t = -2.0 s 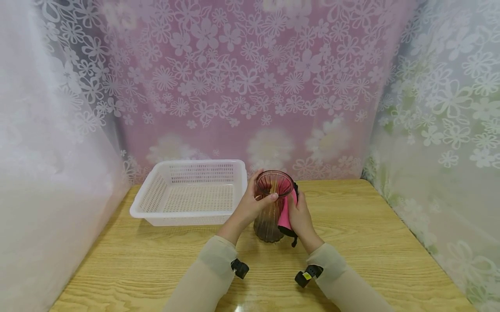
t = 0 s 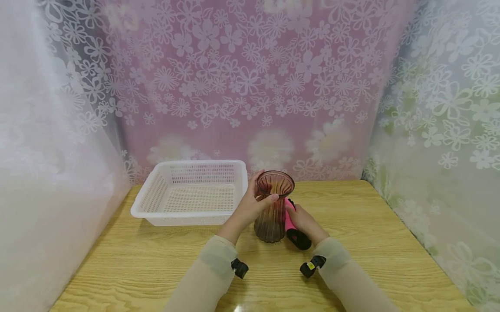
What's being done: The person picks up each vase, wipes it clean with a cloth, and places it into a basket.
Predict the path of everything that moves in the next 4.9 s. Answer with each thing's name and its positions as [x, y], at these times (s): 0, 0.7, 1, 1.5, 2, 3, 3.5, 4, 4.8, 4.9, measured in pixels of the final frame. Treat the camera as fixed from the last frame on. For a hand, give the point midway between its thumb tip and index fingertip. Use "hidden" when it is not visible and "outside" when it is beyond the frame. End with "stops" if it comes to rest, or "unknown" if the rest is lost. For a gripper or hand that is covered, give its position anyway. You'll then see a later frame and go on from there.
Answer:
pink cloth with black trim: [295, 225] [299, 221] [301, 218] [304, 213] [306, 209] [306, 207] [306, 203] [305, 196] [294, 188] [294, 187]
right hand: [294, 207] [299, 204] [304, 201] [309, 193] [311, 189] [311, 187] [313, 182] [318, 175] [311, 172] [311, 172]

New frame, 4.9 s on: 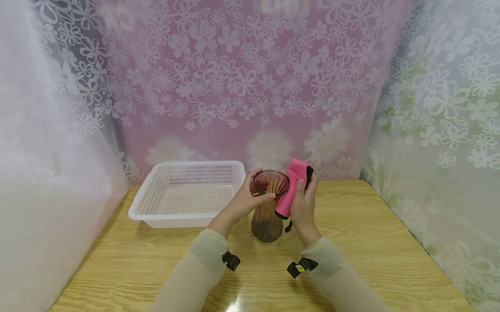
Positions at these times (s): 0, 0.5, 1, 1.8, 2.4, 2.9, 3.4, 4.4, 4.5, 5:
pink cloth with black trim: [292, 188] [289, 191] [285, 197] [283, 208] [286, 218] [290, 224] [294, 223] [300, 194] [299, 193] [292, 191]
right hand: [309, 173] [303, 174] [298, 178] [293, 184] [292, 193] [290, 204] [295, 203] [315, 170] [316, 169] [311, 171]

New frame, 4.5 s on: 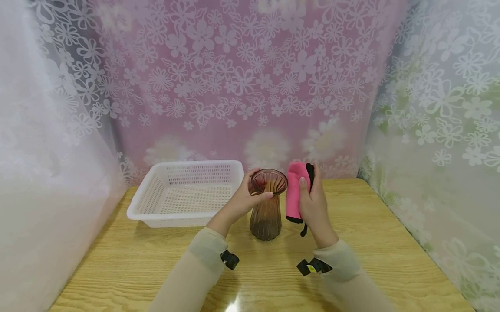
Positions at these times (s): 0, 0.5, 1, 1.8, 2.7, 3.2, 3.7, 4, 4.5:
pink cloth with black trim: [297, 192] [290, 189] [287, 189] [282, 196] [281, 202] [281, 208] [282, 212] [282, 215] [283, 218]
right hand: [313, 167] [308, 170] [304, 173] [299, 176] [293, 179] [292, 183] [291, 187] [291, 188] [290, 192]

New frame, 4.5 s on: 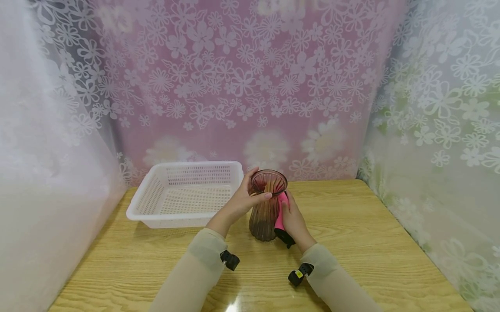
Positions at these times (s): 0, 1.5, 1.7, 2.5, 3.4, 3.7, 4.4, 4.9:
pink cloth with black trim: [283, 218] [288, 221] [290, 219] [298, 206] [299, 192] [295, 190] [286, 189] [286, 192]
right hand: [290, 193] [293, 198] [296, 196] [306, 181] [314, 168] [314, 170] [306, 173] [305, 175]

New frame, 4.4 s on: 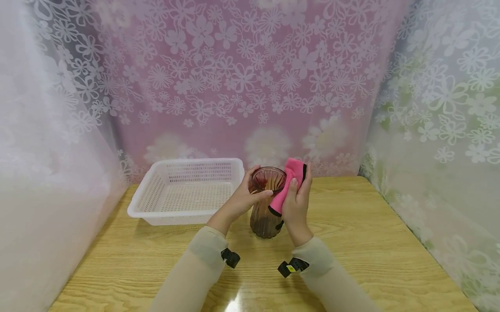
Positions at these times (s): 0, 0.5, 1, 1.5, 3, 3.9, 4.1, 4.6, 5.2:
pink cloth with black trim: [287, 186] [287, 189] [283, 194] [281, 198] [284, 215] [288, 219] [290, 219] [295, 213] [297, 205]
right hand: [307, 170] [306, 172] [300, 174] [296, 177] [293, 191] [292, 196] [295, 196] [300, 190] [305, 181]

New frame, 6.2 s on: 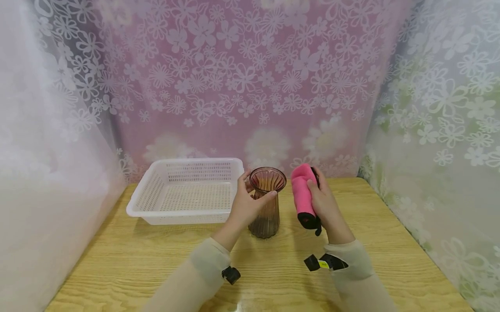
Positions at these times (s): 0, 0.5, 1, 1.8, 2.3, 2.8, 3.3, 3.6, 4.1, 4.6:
pink cloth with black trim: [304, 196] [307, 190] [304, 188] [293, 188] [287, 187] [285, 191] [282, 195] [281, 197] [280, 203] [280, 208]
right hand: [316, 170] [324, 166] [324, 167] [312, 171] [304, 169] [303, 172] [298, 175] [296, 176] [293, 180] [291, 183]

